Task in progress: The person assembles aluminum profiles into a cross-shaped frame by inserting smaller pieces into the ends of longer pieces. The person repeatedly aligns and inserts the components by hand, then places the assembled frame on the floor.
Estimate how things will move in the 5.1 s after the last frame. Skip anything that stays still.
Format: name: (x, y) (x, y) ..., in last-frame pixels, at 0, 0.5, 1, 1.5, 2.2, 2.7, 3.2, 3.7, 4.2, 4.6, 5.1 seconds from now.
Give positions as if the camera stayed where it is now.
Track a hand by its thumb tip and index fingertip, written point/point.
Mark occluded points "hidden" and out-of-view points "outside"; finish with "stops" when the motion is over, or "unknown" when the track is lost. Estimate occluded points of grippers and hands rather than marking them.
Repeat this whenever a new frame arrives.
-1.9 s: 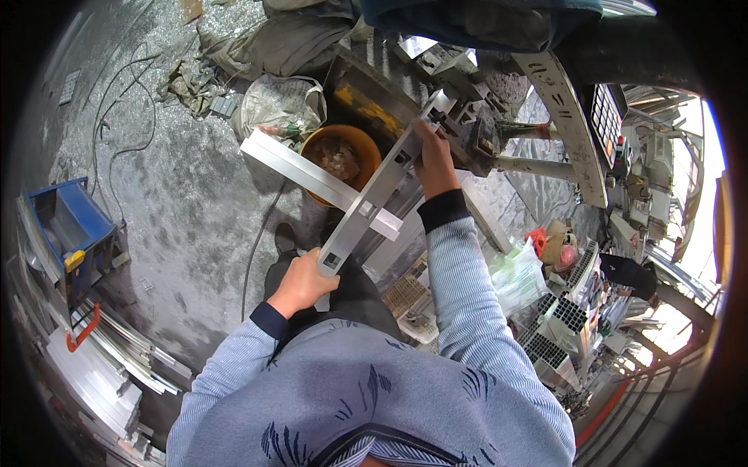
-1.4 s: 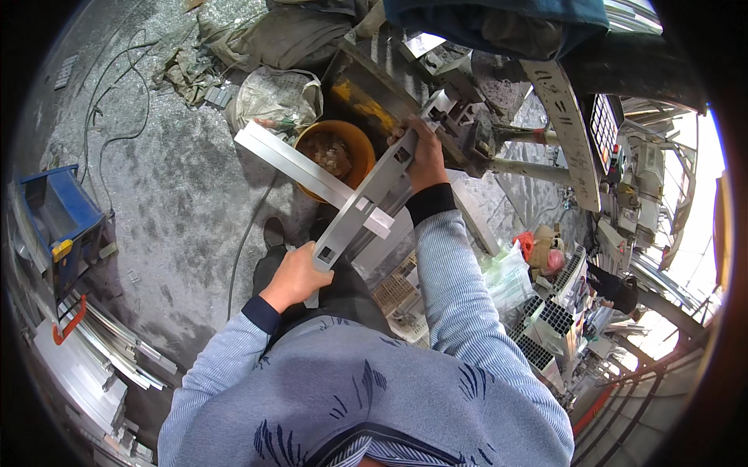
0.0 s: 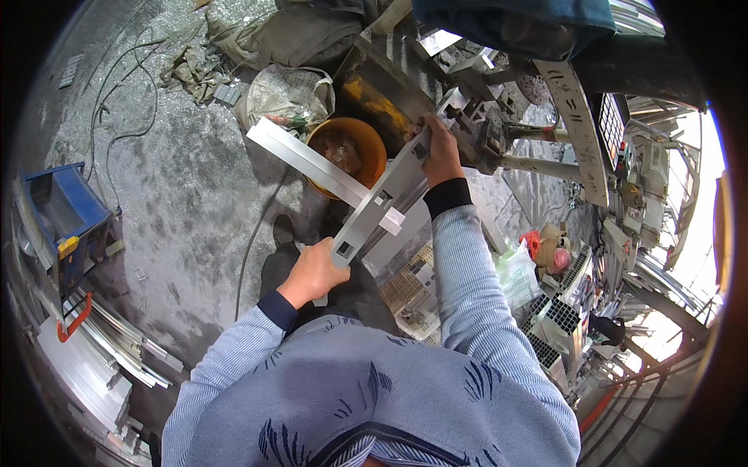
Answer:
aluminum profile with square holes: (395, 182) (393, 184) (331, 208) (420, 62) (526, 84) (509, 317) (453, 345) (446, 310) (439, 297) (437, 295) (444, 293)
left hand: (344, 269)/(333, 257) (337, 278)/(328, 264) (251, 325)/(243, 310) (293, 257)/(288, 238) (315, 212)/(315, 203) (235, 213)/(234, 215) (236, 214)/(231, 208) (248, 267)/(244, 261) (256, 272)/(251, 269) (256, 276)/(250, 274) (264, 285)/(257, 282)
right hand: (427, 114)/(422, 120) (422, 125)/(416, 132) (327, 204)/(326, 191) (316, 173)/(425, 74) (461, 217)/(499, 199) (431, 365)/(453, 359) (430, 332)/(427, 331) (443, 304)/(438, 310) (436, 291)/(432, 297) (431, 293)/(435, 300) (399, 251)/(400, 250)

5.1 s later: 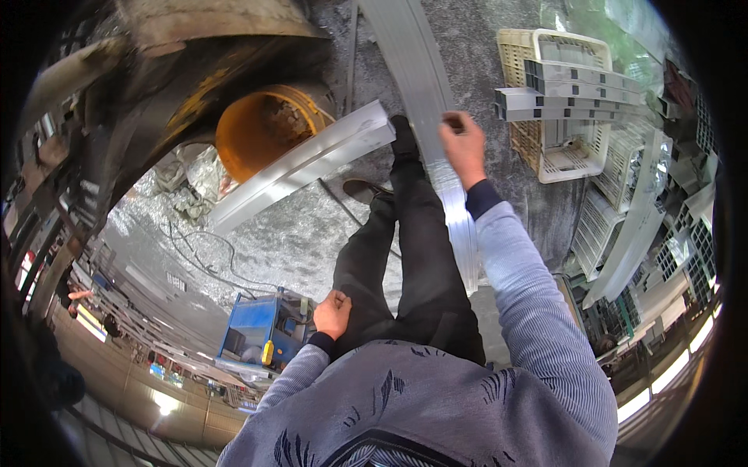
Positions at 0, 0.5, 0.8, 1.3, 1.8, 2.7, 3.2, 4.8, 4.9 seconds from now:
plain aluminum profile: (306, 172) (299, 181) (308, 192) (321, 166) (351, 148) (184, 318) (275, 267) (247, 222) (247, 223)
left hand: (348, 299)/(342, 300) (347, 294)/(344, 293) (327, 256)/(323, 250) (306, 195)/(287, 171) (292, 176)/(280, 160) (181, 364)/(171, 366) (315, 334)/(287, 324) (359, 321)/(339, 316) (358, 324)/(339, 318)
right hand: (446, 124)/(448, 117) (389, 147)/(396, 141) (408, 143)/(411, 143) (456, 104)/(456, 104) (534, 96)/(533, 95) (253, 335)/(211, 308) (257, 312)/(250, 287) (166, 181)/(155, 167) (166, 181)/(155, 167)

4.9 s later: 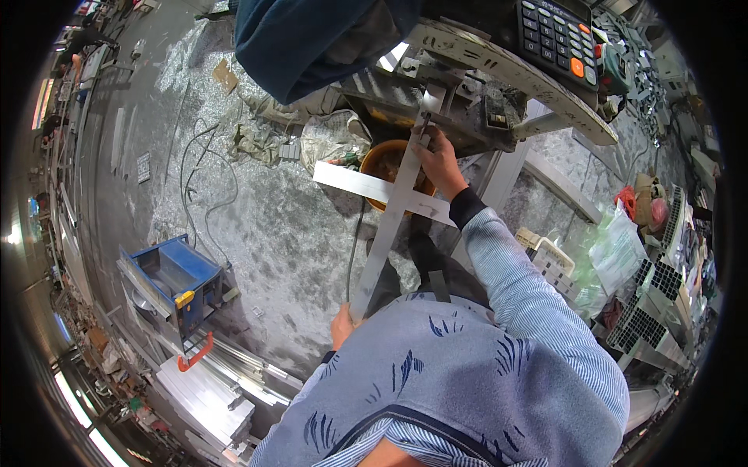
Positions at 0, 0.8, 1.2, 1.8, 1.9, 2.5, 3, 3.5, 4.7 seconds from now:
plain aluminum profile: (397, 202) (409, 168) (419, 133) (415, 133) (415, 133) (423, 133) (425, 129) stops
left hand: (365, 317)/(350, 306) (386, 258)/(371, 248) (409, 193)/(392, 185) (413, 198)/(391, 184) (411, 202)/(392, 190) (417, 195)/(403, 183) (421, 195)/(409, 177) (425, 191)/(419, 183) (428, 189)/(419, 184)
right hand: (415, 144)/(415, 132) (427, 169)/(437, 147) (460, 204)/(462, 192) (479, 172)/(483, 158) (491, 154)/(497, 133) (498, 145)/(503, 118) (412, 136)/(413, 130) (409, 131)/(411, 133) (412, 130)/(411, 135)

